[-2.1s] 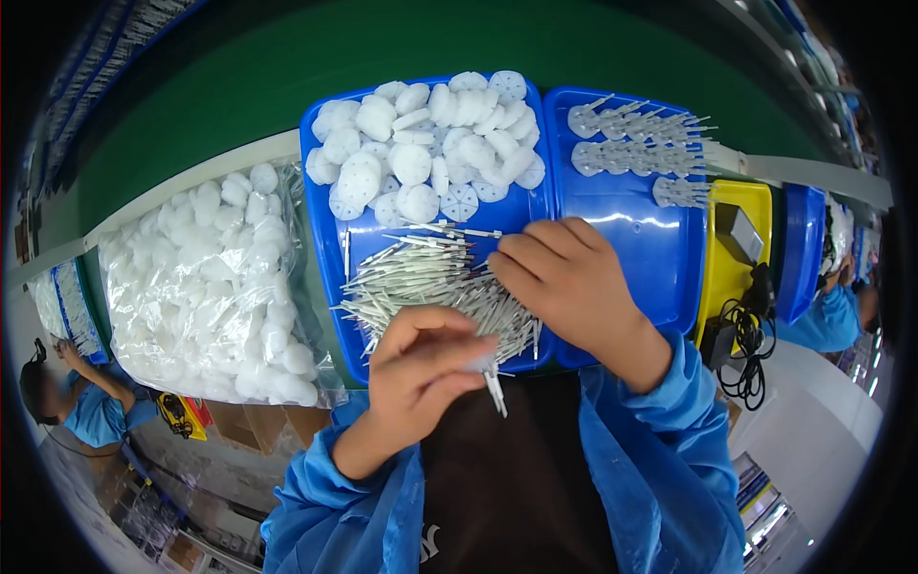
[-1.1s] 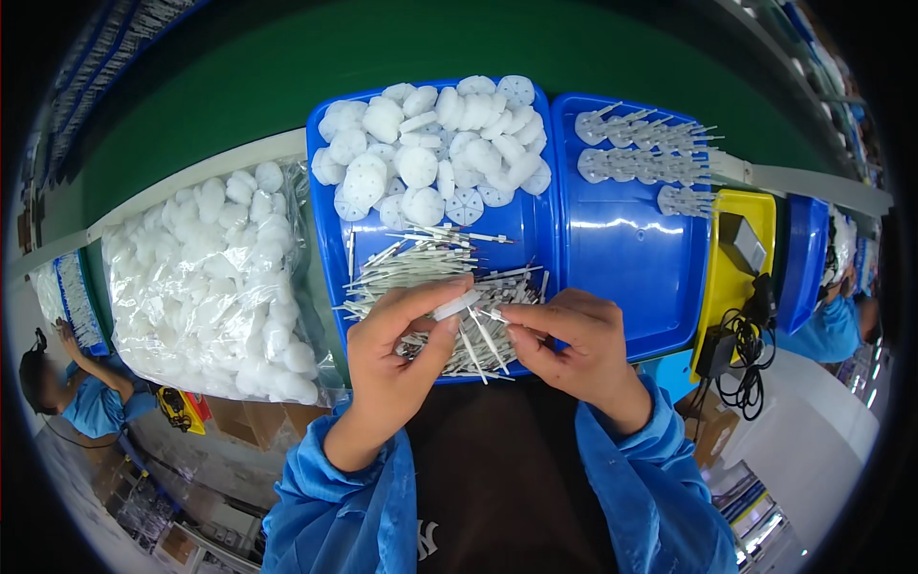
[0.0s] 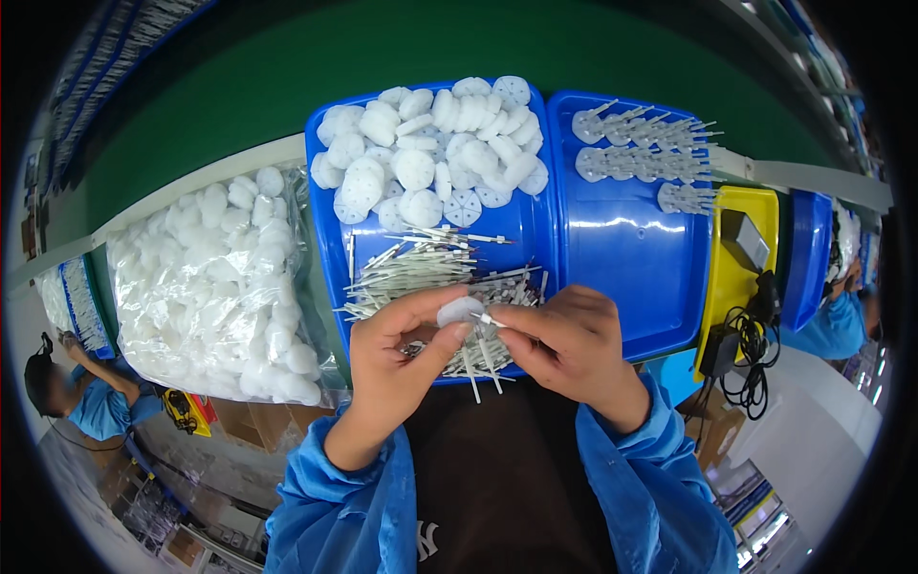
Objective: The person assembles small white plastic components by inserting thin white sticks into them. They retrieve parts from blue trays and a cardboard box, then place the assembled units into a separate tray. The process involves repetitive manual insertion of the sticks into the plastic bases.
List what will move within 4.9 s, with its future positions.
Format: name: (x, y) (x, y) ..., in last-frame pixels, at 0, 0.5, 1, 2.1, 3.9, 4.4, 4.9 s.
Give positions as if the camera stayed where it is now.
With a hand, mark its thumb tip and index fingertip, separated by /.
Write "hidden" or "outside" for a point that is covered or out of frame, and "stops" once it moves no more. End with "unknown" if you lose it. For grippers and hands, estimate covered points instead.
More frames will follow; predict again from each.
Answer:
white perforated disc with sticks: (460, 311) (458, 317) (461, 304) (475, 316) (439, 328) (466, 305) (456, 298)
thin white stick: (486, 240) (486, 240) (486, 240) (486, 240) (501, 248) (498, 312) (490, 307)
left hand: (458, 324)/(459, 288) (455, 327)/(459, 299) (455, 322)/(462, 287) (478, 339)/(476, 291) (433, 332)/(441, 301) (448, 321)/(460, 280) (451, 322)/(458, 279)
right hand: (504, 330)/(495, 313) (503, 332)/(497, 318) (504, 331)/(501, 308) (503, 327)/(501, 287) (520, 262)/(507, 239) (502, 322)/(502, 305) (501, 323)/(500, 305)

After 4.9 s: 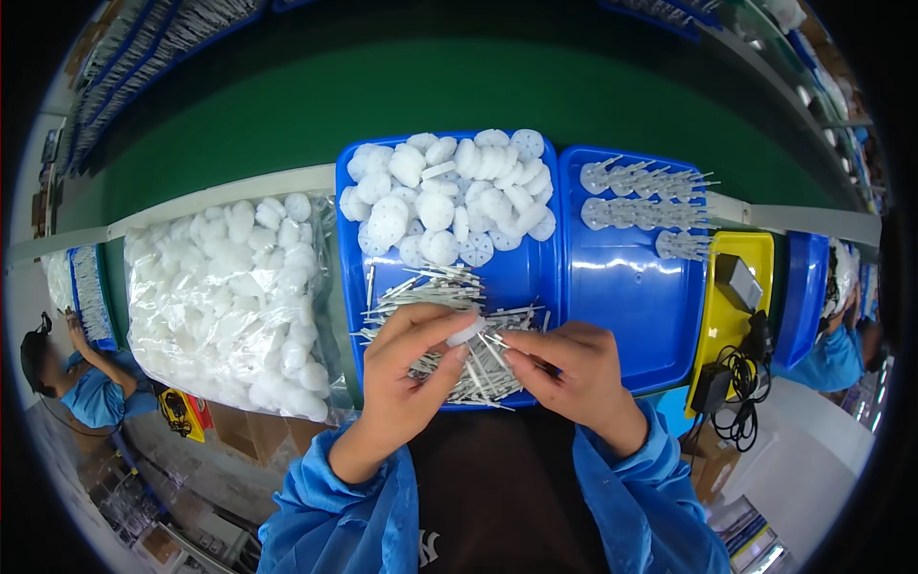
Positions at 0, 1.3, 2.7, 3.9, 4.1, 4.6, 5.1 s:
white perforated disc with sticks: (466, 330) (475, 338) (415, 371) (409, 315) (419, 321) (447, 327) (453, 321)
thin white stick: hidden hidden hidden hidden hidden (532, 335) (489, 335)
left hand: (460, 352)/(469, 313) (480, 360)/(481, 308) (406, 385)/(421, 355) (398, 327)/(400, 296) (408, 331)/(412, 299) (433, 339)/(441, 301) (444, 342)/(454, 305)
right hand: (505, 355)/(505, 339) (504, 340)/(506, 307) (465, 287)/(468, 281) (521, 303)/(515, 289) (515, 298)/(506, 284) (505, 342)/(511, 329) (496, 352)/(495, 330)

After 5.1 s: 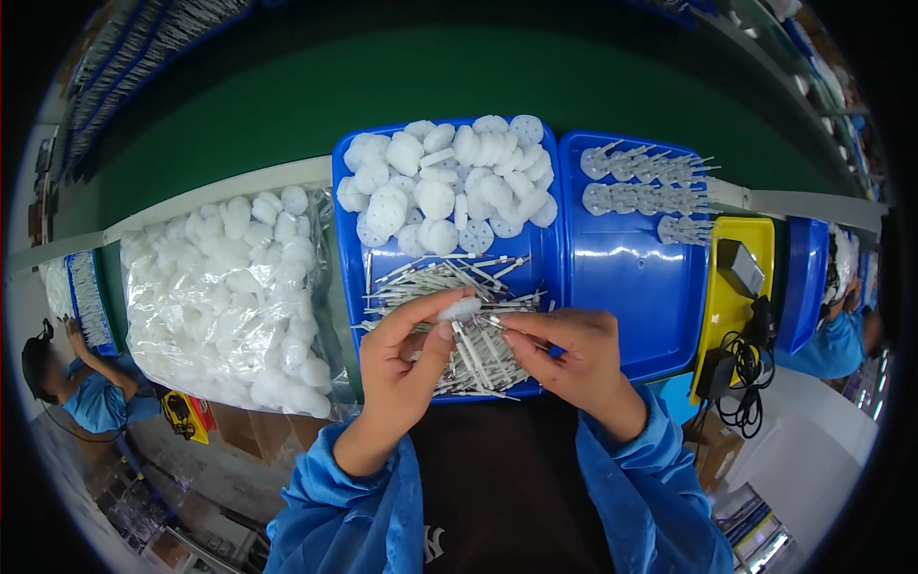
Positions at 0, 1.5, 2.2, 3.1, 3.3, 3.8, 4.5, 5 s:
white perforated disc with sticks: (459, 309) (484, 330) (528, 343) (573, 350) (578, 354) (597, 356) (624, 292) (627, 309)
left hand: (450, 329)/(460, 292) (483, 348)/(484, 303) (505, 356)/(525, 320) (535, 368)/(564, 321) (538, 369)/(571, 328) (562, 363)/(582, 339) (572, 306)/(615, 268) (591, 304)/(603, 297)
right hand: (504, 339)/(502, 317) (514, 335)/(513, 299) (524, 348)/(523, 324) (557, 371)/(561, 336) (558, 368)/(563, 337) (584, 350)/(582, 341) (619, 318)/(626, 304) (623, 315)/(630, 303)

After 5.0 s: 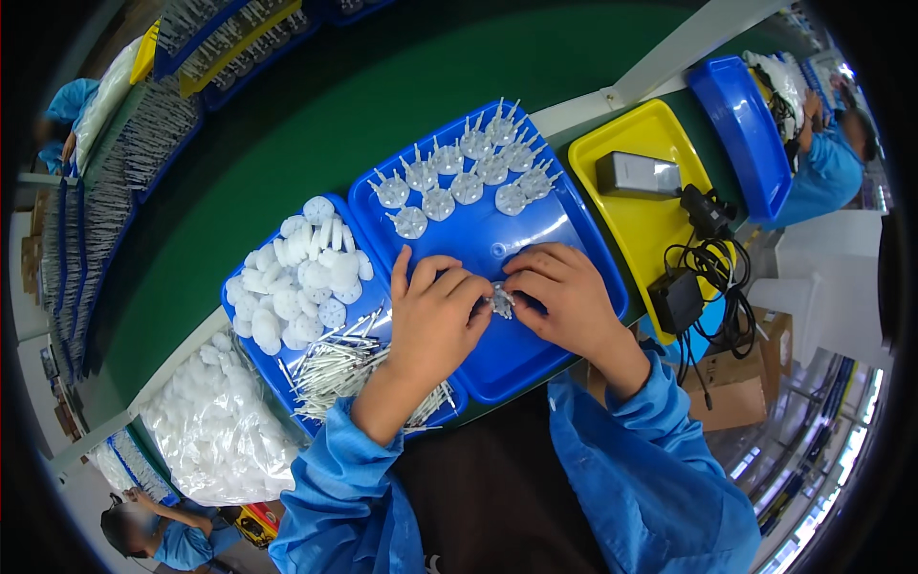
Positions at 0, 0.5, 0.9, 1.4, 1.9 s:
white perforated disc with sticks: (501, 300) (502, 262) (475, 214) stops
white plastic disc: (306, 329) (306, 329) (306, 329) (306, 329) (317, 344)
left hand: (481, 306)/(484, 296) (466, 317)/(473, 281) (378, 392)/(358, 354) (359, 388)/(333, 353) (327, 362)/(320, 345)
right hand: (520, 300)/(515, 286) (519, 266)/(524, 259) (495, 263)/(496, 250) (388, 341)/(380, 337) (423, 364)/(417, 363)

